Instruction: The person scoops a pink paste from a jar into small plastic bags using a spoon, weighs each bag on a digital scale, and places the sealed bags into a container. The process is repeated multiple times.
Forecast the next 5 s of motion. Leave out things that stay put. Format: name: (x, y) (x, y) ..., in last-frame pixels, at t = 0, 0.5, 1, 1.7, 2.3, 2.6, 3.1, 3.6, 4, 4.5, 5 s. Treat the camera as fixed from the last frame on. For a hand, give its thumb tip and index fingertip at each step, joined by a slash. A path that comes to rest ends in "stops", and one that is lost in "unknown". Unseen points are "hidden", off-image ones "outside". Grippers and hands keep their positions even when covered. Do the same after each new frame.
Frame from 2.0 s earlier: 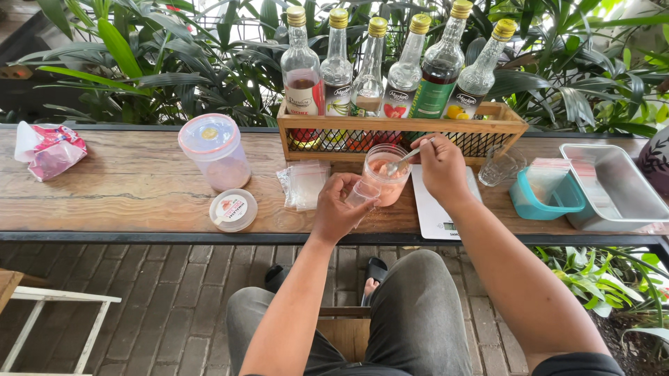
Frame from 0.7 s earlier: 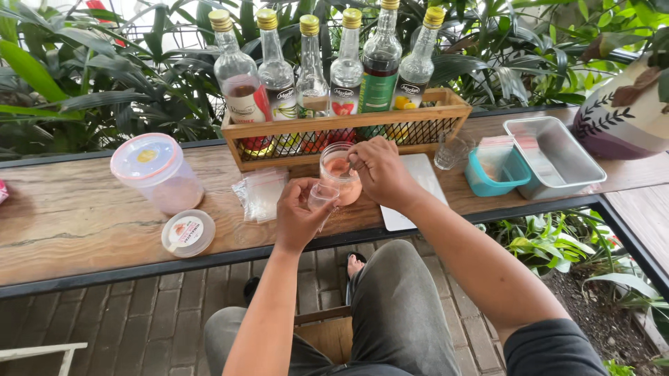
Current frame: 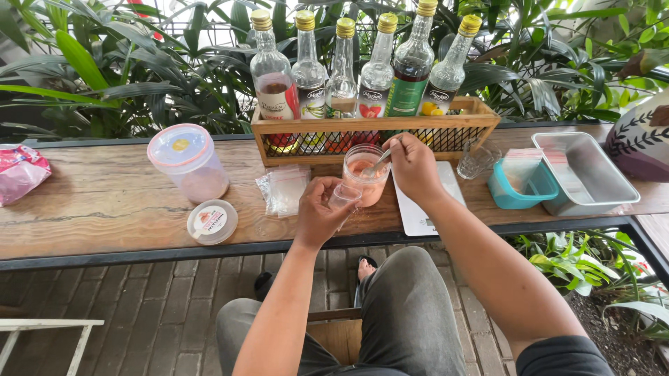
metal spoon: (380, 161) (381, 155) (356, 180) (370, 168) (381, 160) (383, 159) (357, 184) (368, 170) (377, 164) (380, 158) (359, 175)
right hand: (396, 141)/(384, 148) (404, 137)/(388, 140) (364, 168)/(354, 174) (376, 156)/(371, 159) (401, 142)/(388, 147) (406, 140)/(390, 145) (369, 174)/(360, 177) (373, 160)/(370, 159) (386, 149)/(376, 154) (403, 139)/(387, 145) (377, 164)/(364, 170)

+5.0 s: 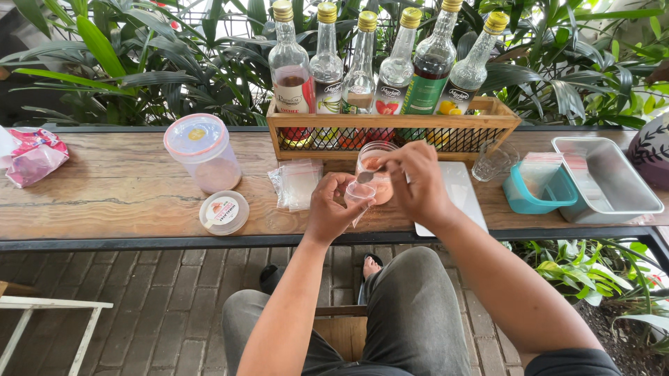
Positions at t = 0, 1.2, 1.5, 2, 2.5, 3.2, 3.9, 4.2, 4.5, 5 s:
metal spoon: (374, 172) (392, 159) (394, 156) (385, 160) (391, 167) (387, 158) stops
small clear zip bag: (360, 196) (358, 196) (358, 195) (357, 195) (358, 196) (354, 196) (367, 191) (370, 191) (385, 188) (450, 184)
left hand: (373, 202)/(353, 182) (373, 202)/(353, 182) (372, 201)/(353, 182) (374, 201)/(353, 181) (374, 203)/(353, 181) (370, 204)/(354, 177) (373, 213)/(366, 193) (373, 210)/(366, 194) (378, 217)/(366, 192) (369, 205)/(370, 191)
right hand: (393, 162)/(379, 167) (411, 141)/(397, 147) (419, 138)/(403, 143) (404, 148)/(395, 153) (398, 159)/(393, 156) (368, 189)/(368, 193) (386, 183)/(384, 183) (387, 181)/(385, 182) (410, 176)/(405, 174) (477, 175)/(473, 172)

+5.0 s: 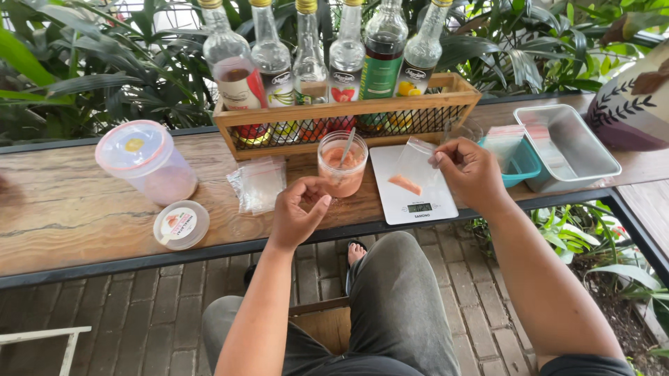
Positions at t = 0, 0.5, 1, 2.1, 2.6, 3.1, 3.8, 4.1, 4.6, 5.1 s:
left hand: (332, 200)/(331, 185) (329, 199)/(328, 185) (318, 189)/(314, 201) (320, 190)/(310, 206) (325, 196)/(318, 212) (326, 196)/(321, 212) stops
right hand: (438, 157)/(435, 154) (462, 179)/(460, 163) (477, 190)/(458, 197) (481, 187)/(462, 204) (485, 186)/(465, 201) (474, 186)/(462, 199) (474, 186)/(461, 199) (473, 187)/(461, 199) (461, 190)/(459, 201) (467, 188)/(461, 201)

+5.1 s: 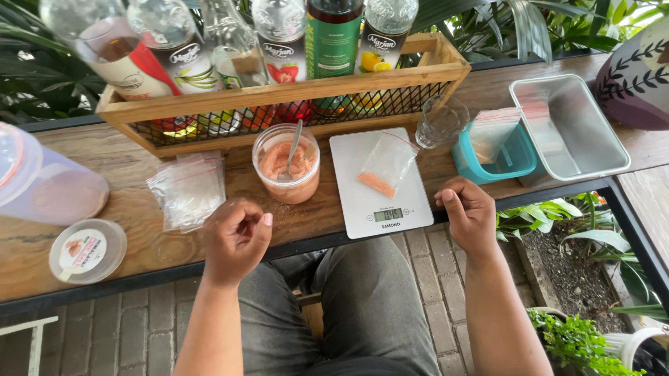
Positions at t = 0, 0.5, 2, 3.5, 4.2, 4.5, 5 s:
small clear zip bag: (386, 165) (386, 165) (387, 163) (327, 259) (353, 268) (378, 251) (510, 138)
left hand: (270, 213)/(264, 227) (269, 211)/(264, 229) (266, 204)/(268, 207) (321, 260)/(318, 260) (331, 263)/(333, 264) (366, 293)/(358, 244) (245, 215)/(245, 205)
right hand: (446, 188)/(438, 201) (456, 188)/(442, 205) (422, 168)/(426, 146) (334, 255)/(339, 247) (377, 263)/(379, 259) (411, 242)/(411, 239) (551, 118)/(550, 119)

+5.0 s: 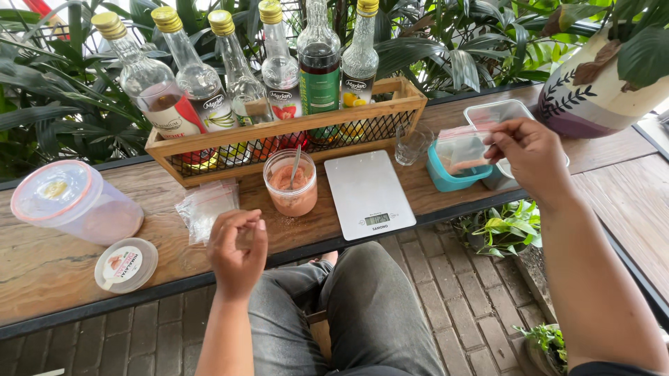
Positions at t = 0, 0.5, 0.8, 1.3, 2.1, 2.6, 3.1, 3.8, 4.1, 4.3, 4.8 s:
small clear zip bag: (467, 151) (456, 157) (455, 149) stops
small clear zip bag: hidden hidden hidden hidden hidden hidden (200, 212) (199, 211) (207, 214) (224, 216) (241, 223)
left hand: (259, 223)/(258, 215) (259, 220)/(258, 210) (260, 221)/(259, 211) (262, 222)/(260, 210) (261, 220)/(265, 220) (208, 227)/(201, 213) (195, 233)/(180, 224) (211, 224)/(173, 214) (227, 214)/(174, 203) (250, 214)/(202, 198) (263, 219)/(244, 204)
right hand: (495, 133)/(494, 133) (454, 147)/(460, 163) (434, 171)/(456, 188) (425, 182)/(445, 183) (390, 190)/(396, 188) (256, 224)/(257, 220) (217, 199)/(204, 184) (209, 191)/(213, 188) (222, 207)/(223, 202) (232, 209)/(239, 210) (247, 222)/(264, 215)

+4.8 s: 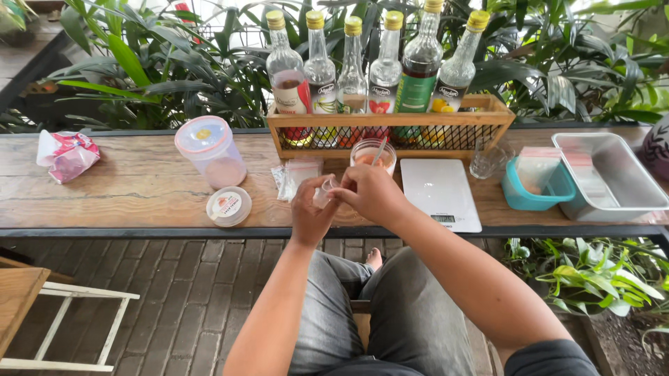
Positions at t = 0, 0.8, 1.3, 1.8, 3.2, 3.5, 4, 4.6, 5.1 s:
small clear zip bag: (325, 193) (346, 192) (346, 191) (342, 193) (342, 198) stops
left hand: (343, 195)/(331, 178) (356, 203)/(348, 177) (353, 203)/(344, 176) (355, 206)/(349, 178) (354, 201)/(343, 183) stops
right hand: (332, 192)/(345, 191) (357, 189)/(363, 192) (358, 187)/(364, 189) (345, 212)/(342, 198) (380, 152)/(387, 145) (378, 155)/(379, 150) (376, 147)/(368, 146) (394, 139)/(385, 141) (408, 134)/(397, 135)

